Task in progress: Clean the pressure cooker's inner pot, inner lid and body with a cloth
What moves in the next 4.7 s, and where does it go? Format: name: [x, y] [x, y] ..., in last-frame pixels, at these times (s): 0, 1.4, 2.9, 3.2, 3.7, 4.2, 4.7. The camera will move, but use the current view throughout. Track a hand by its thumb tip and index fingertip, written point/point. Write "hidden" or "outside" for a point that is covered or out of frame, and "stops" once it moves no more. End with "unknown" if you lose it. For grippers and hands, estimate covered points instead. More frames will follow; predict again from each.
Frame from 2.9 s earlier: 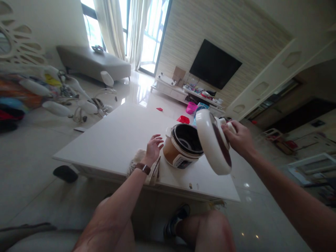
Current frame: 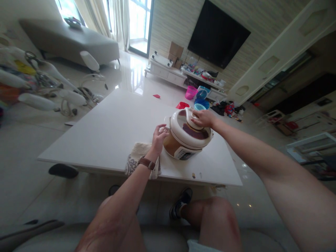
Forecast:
gold and cream pressure cooker body: [183, 146] [191, 146] stops
left hand: [169, 134]/[166, 126] [178, 136]/[170, 126] [182, 142]/[173, 129] stops
right hand: [191, 120]/[193, 117] [206, 142]/[206, 137] [193, 145]/[205, 136] stops

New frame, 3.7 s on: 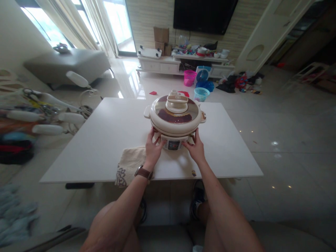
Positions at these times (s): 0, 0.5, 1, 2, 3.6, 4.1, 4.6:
beige patterned cloth: [131, 165] [131, 165] [131, 165] [131, 165] [147, 111] [169, 107] [160, 110]
left hand: [167, 139]/[154, 126] [167, 139]/[156, 127] [167, 139]/[156, 126] [149, 142]/[143, 132] [155, 115]/[153, 107] [172, 119]/[172, 108] [170, 122]/[167, 109]
right hand: [182, 142]/[198, 127] [182, 141]/[198, 127] [183, 141]/[198, 127] [184, 139]/[198, 126] [183, 146]/[192, 131] stops

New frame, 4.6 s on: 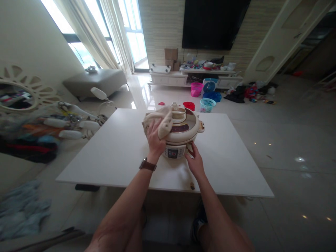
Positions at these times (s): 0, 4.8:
beige patterned cloth: [159, 122] [166, 156]
left hand: [168, 132]/[165, 121] [173, 158]/[171, 152]

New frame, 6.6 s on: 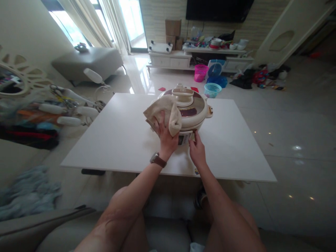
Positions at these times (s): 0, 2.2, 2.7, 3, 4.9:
gold and cream pressure cooker body: [184, 135] [179, 135] [190, 133] [191, 133] [179, 135]
beige patterned cloth: [165, 114] hidden [168, 124] [168, 121] [154, 120]
right hand: [190, 138]/[195, 130] [185, 140]/[194, 130] [185, 141]/[193, 131] [186, 144]/[194, 131] [184, 144]/[194, 131]

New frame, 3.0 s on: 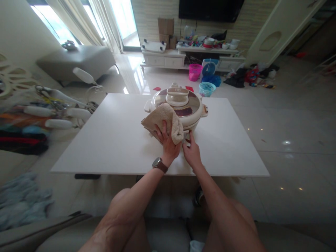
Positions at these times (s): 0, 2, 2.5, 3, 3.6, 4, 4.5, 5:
gold and cream pressure cooker body: [187, 132] [175, 135] stops
beige patterned cloth: [164, 121] [149, 120] stops
left hand: [182, 136]/[172, 122] [158, 124]/[153, 120] stops

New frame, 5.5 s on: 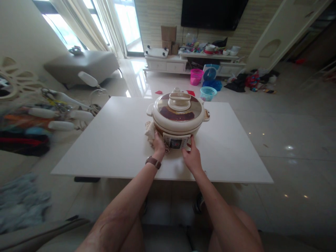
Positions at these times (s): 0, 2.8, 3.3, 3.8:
beige patterned cloth: hidden [149, 125] [166, 113] [147, 115]
right hand: [183, 148]/[192, 135] [188, 142]/[190, 134] stops

